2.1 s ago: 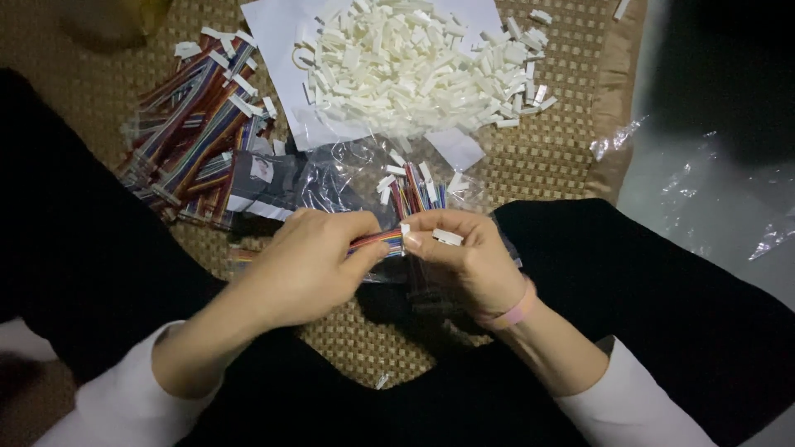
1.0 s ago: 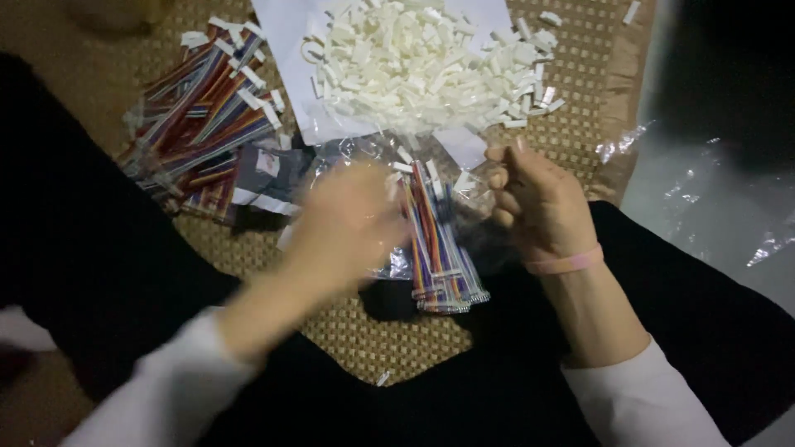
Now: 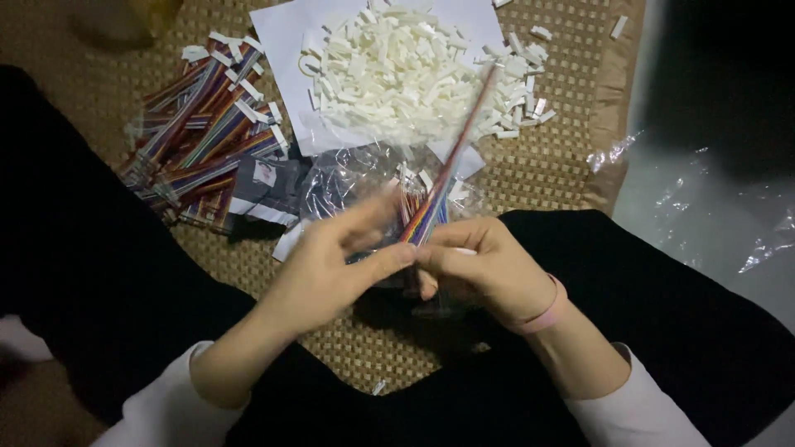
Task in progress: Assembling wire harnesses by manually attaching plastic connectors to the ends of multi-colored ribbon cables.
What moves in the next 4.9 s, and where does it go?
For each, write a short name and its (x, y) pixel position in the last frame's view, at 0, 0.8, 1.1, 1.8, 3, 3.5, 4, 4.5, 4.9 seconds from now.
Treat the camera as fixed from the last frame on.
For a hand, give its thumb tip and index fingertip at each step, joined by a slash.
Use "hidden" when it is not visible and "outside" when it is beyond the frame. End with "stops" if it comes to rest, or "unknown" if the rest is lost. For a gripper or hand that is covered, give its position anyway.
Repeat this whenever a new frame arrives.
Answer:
multi-colored ribbon cable: (450, 168) (384, 165) (379, 174) (364, 185) (383, 294) (381, 301) (377, 303) stops
small bunch of white connectors: (463, 252) (454, 257) (457, 253) (445, 262) hidden hidden hidden hidden hidden
left hand: (409, 256)/(402, 195) (409, 221)/(427, 224) (413, 250)/(413, 262) (373, 190)/(396, 185) (416, 259)/(426, 263) (419, 267)/(428, 274) stops
right hand: (422, 256)/(420, 278) (414, 270)/(422, 281) (427, 268)/(423, 275) (411, 280)/(421, 291) (449, 216)/(449, 264) (437, 227)/(441, 263) (440, 229)/(434, 254) (436, 225)/(411, 253) (437, 225)/(409, 253)

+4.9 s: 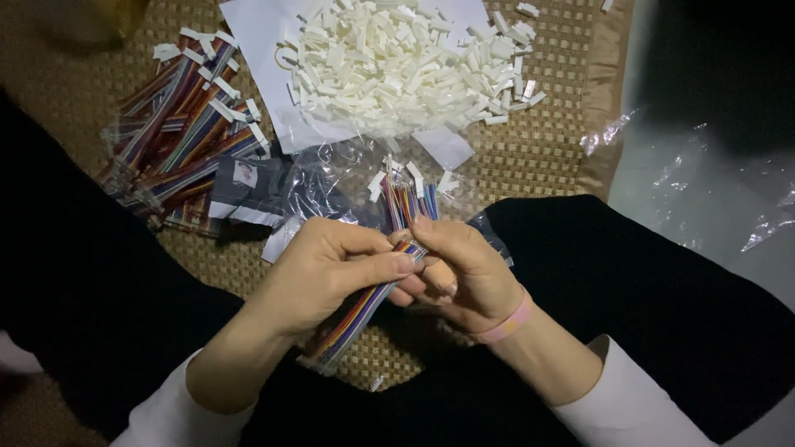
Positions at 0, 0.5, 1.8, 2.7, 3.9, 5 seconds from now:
multi-colored ribbon cable: (361, 304) (352, 296) (345, 296) (329, 301) (309, 298) (308, 300)
small white plastic connector: hidden hidden (400, 230) (401, 281) (399, 263) (390, 258)
small bunch of white connectors: hidden hidden (432, 233) (428, 257) stops
left hand: (403, 266)/(416, 272) (397, 251)/(407, 261) (382, 267)/(396, 268) (383, 276)/(398, 281) (374, 279)/(370, 294) (378, 272)/(379, 285)
right hand: (424, 220)/(395, 251) (425, 221)/(400, 237) (418, 240)/(397, 214) (404, 273)/(379, 261) (408, 264)/(391, 255) (400, 267)/(392, 255)

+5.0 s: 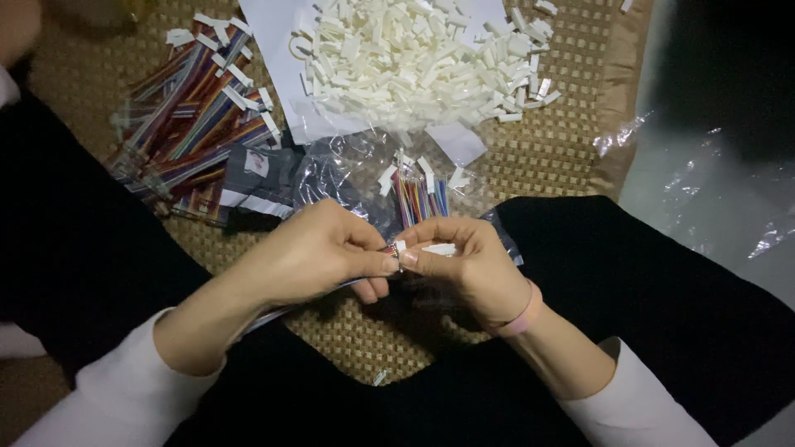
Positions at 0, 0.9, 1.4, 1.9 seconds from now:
multi-colored ribbon cable: (317, 292) (327, 265) (343, 269) (326, 291)
small white plastic connector: (400, 253) (410, 239) (411, 244) (408, 248)
left hand: (388, 267)/(388, 280) (393, 253)/(385, 280) (379, 242)/(385, 248) (377, 254)/(380, 254)
right hand: (410, 263)/(402, 251) (404, 243)/(406, 234) (408, 248)/(409, 236) (415, 253)/(409, 247)

